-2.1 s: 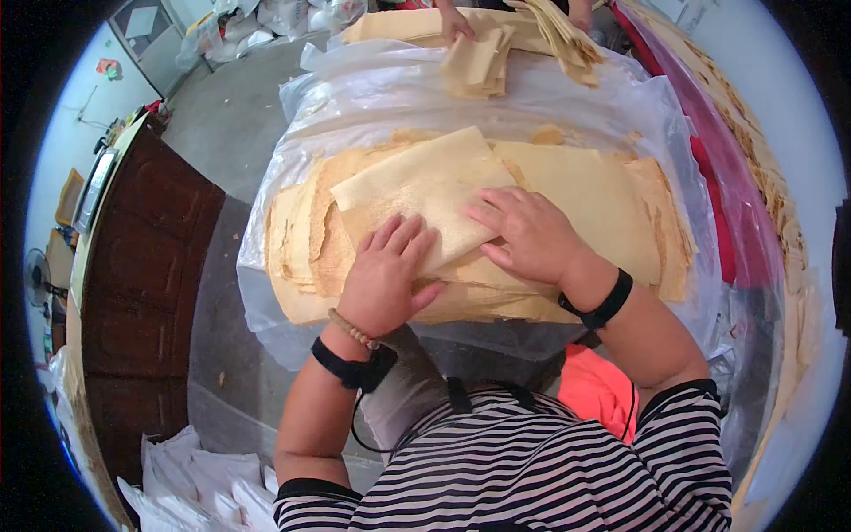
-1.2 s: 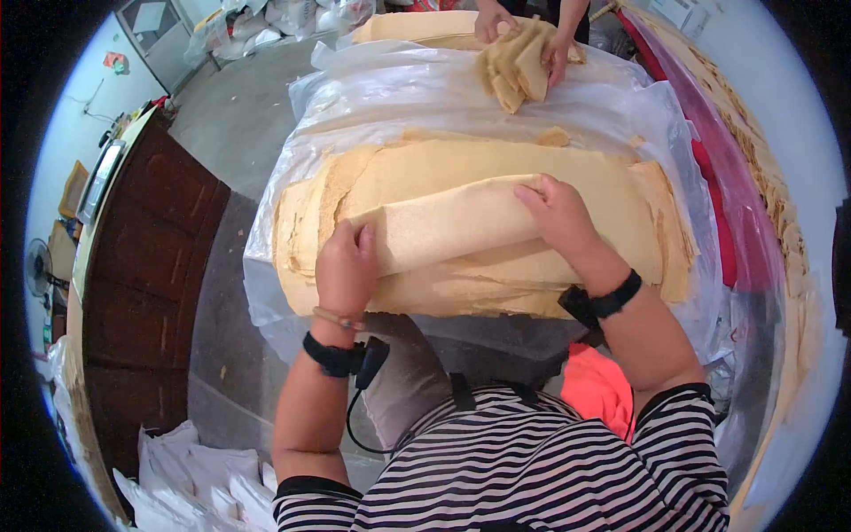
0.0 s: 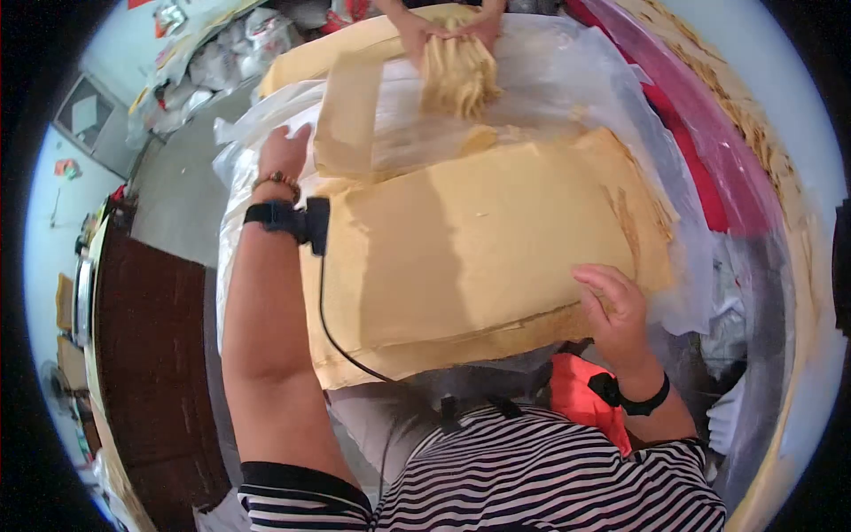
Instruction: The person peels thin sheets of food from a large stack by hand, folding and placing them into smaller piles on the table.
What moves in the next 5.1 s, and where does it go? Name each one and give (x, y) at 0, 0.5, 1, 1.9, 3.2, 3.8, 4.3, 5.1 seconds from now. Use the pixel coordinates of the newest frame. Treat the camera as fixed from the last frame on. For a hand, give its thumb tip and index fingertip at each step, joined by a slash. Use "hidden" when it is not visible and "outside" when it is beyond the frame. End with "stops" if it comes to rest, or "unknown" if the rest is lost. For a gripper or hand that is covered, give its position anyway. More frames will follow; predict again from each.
thin yellow tofu skin sheet: (472, 239) (472, 239) (472, 239) (424, 249) (414, 97) (519, 239) (577, 211) (523, 224)
left hand: (302, 126)/(283, 125) (334, 382)/(329, 363) (275, 351)/(277, 347) (306, 360)/(310, 348) (337, 247)/(335, 238) (406, 296)/(441, 274) (490, 148)/(484, 154) (394, 257)/(396, 247)
right hand: (583, 294)/(580, 276) (486, 338)/(475, 303) (469, 340)/(453, 305) (428, 269)/(426, 252) (412, 47)/(425, 42) (436, 370)/(431, 344) (492, 281)/(507, 242) (633, 212)/(596, 202)

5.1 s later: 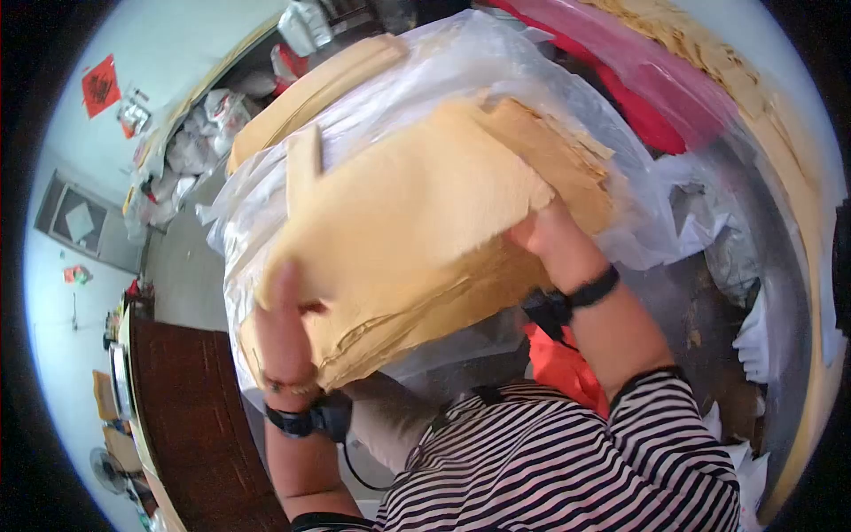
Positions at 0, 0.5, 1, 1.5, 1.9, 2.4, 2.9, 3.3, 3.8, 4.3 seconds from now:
thin yellow tofu skin sheet: (406, 213) (390, 251) (376, 267) (371, 286) (390, 286) (377, 305) (283, 225) (397, 260) (405, 255) (397, 262)
narrow tofu skin scrap: hidden hidden hidden hidden hidden hidden hidden (243, 323) (265, 282) (201, 302)
left hand: (291, 265)/(302, 259) (319, 319)/(326, 309) (329, 351)/(335, 345) (318, 364)/(329, 356) (334, 367)/(357, 359) (335, 386)/(366, 362) (270, 316)/(279, 304) (260, 351)/(272, 349) (267, 295)/(261, 297) (214, 321)/(215, 318)
right hand: (521, 164)/(493, 169) (435, 139)/(440, 162) (444, 127)/(449, 138) (478, 102)/(475, 103) (501, 309)/(478, 325) (439, 303)/(442, 234) (477, 157)/(475, 141) (529, 220)/(527, 214) (541, 237)/(539, 233) (546, 234)/(536, 233)

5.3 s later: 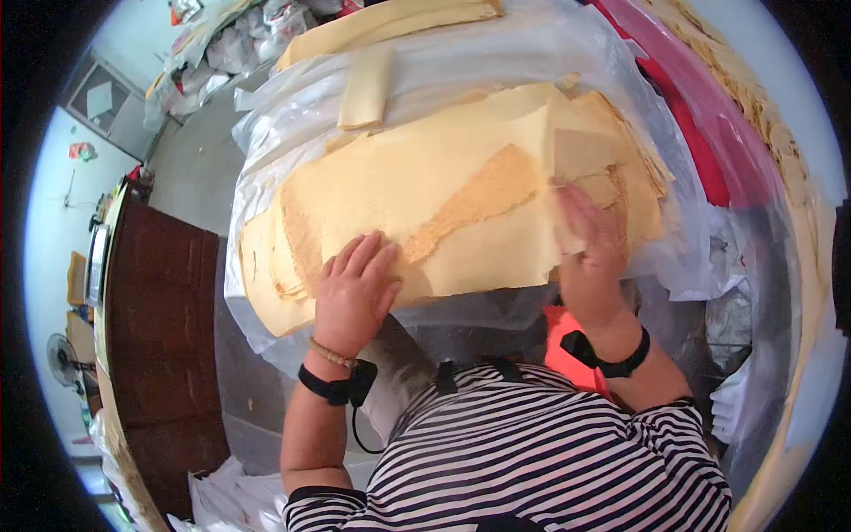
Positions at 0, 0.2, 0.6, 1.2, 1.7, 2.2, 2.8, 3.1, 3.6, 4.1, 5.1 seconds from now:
thin yellow tofu skin sheet: (425, 199) (396, 204) (383, 215) (393, 219) (392, 220) (412, 211) (431, 204) (457, 205) (478, 194) (485, 192) (473, 198)
left hand: (392, 282)/(392, 248) (373, 299)/(369, 260) (356, 318)/(352, 272) (352, 316)/(345, 267) (353, 310)/(346, 267) (381, 295)/(391, 267) (368, 215)/(371, 212) (393, 159)/(388, 146) (410, 162)/(411, 155) (421, 161)/(418, 161) (414, 198)/(415, 192)
right hand: (557, 237)/(551, 194) (487, 261)/(444, 231) (456, 272)/(424, 249) (455, 299)/(429, 254) (459, 281)/(438, 257) (530, 231)/(498, 223) (485, 293)/(472, 284) (507, 282)/(493, 277) (561, 224)/(555, 215) (568, 222)/(559, 211) (563, 217)/(525, 198)

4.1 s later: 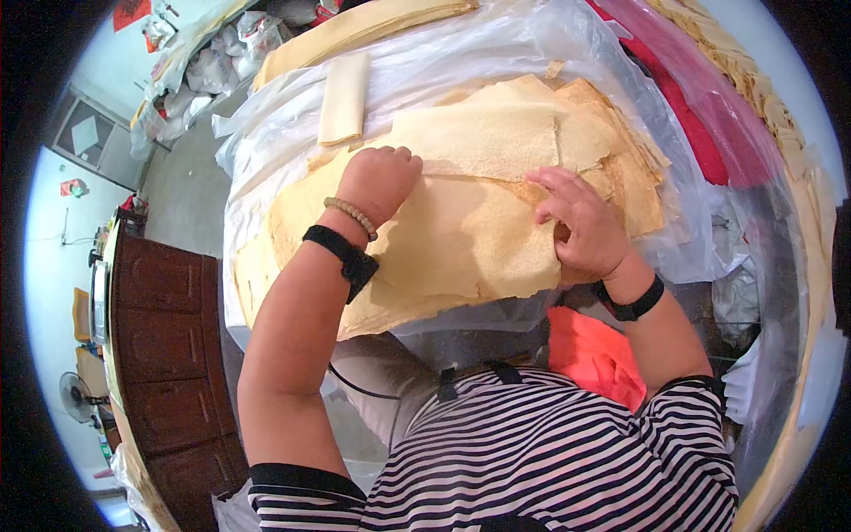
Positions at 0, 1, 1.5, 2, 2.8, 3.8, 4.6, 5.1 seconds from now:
thin yellow tofu skin sheet: (472, 202) (460, 210) (453, 218) (450, 185) (457, 177) (460, 180) (470, 127) (344, 97)
left hand: (403, 175)/(400, 175) (399, 216)/(399, 209) (368, 275)/(403, 234) (386, 218)/(376, 233) (418, 237)/(430, 201) (405, 180)/(389, 189) (417, 118)/(409, 122) (373, 153)/(370, 138)
right hand: (562, 225)/(551, 216) (557, 222)/(513, 207) (544, 240)/(508, 230) (511, 185)/(529, 182) (528, 207)/(514, 175) (500, 169)/(505, 127) (566, 226)/(569, 188) (568, 237)/(567, 207)

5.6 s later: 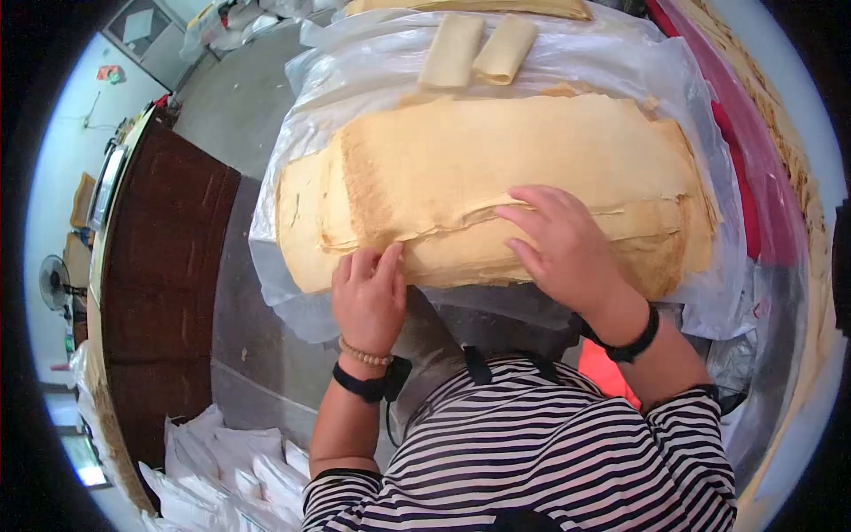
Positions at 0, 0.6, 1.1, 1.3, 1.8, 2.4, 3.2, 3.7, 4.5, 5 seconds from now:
ragged yellow tofu skin sheet: (499, 157) (499, 157) (499, 157) (499, 157) (506, 128) (495, 127) (378, 96) (378, 96) (389, 6) (298, 65)
left hand: (392, 269)/(396, 245) (420, 255)/(423, 237) (583, 212)/(587, 196) (587, 197)/(582, 188) (616, 194)/(605, 185) (576, 106)/(562, 102) (377, 77)/(376, 70) (379, 51)/(381, 47) outside (238, 36)/(230, 12)
right hand: (516, 243)/(508, 213) (497, 195)/(501, 188) (660, 231)/(661, 227) (668, 237)/(669, 232) (633, 208)/(635, 202) (611, 178)/(608, 173) (578, 174)/(571, 146) (475, 145)/(474, 112) (475, 211)/(476, 167) (384, 191)/(386, 150)

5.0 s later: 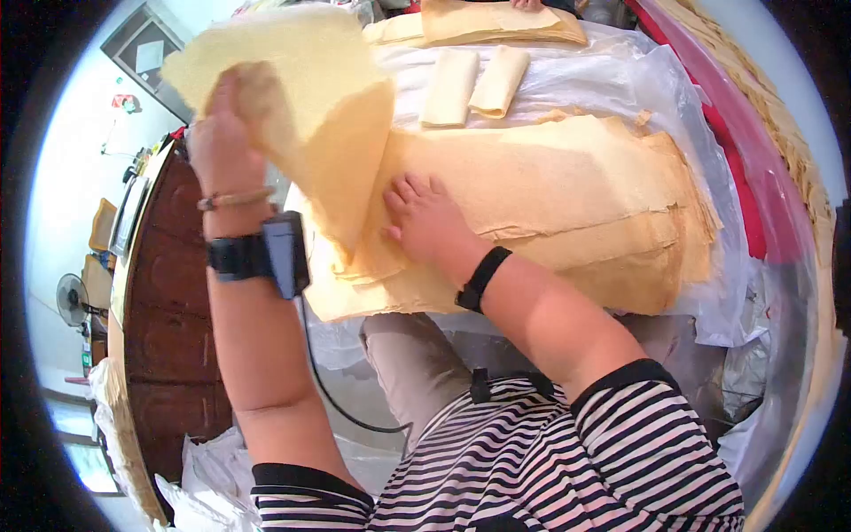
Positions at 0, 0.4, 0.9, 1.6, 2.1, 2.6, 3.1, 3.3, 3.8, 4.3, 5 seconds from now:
ragged yellow tofu skin sheet: (306, 113) (229, 140) (548, 200) (548, 207) (544, 206) (549, 199) stops
torn tofu skin piece: hidden hidden hidden hidden hidden (430, 165) (368, 133) (339, 125) (527, 249) (495, 242) (275, 156)
left hand: (249, 94)/(240, 71) (160, 45)/(162, 17) (560, 313)/(589, 247) (469, 274)/(479, 261) (461, 220)/(455, 224) (376, 131)/(379, 145) (307, 121)/(301, 130) (260, 96)/(257, 101) (513, 223)/(500, 226) (445, 223)/(437, 217) (225, 129)/(228, 124)
right hand: (390, 227)/(390, 190) (387, 227)/(391, 189) (642, 189)/(590, 176) (648, 216)/(648, 201) (559, 256)/(560, 224) (557, 260)/(553, 234) (562, 247)/(552, 234) (561, 242)/(555, 232) (549, 208)/(544, 207) (549, 228)/(540, 215) (611, 224)/(596, 214)

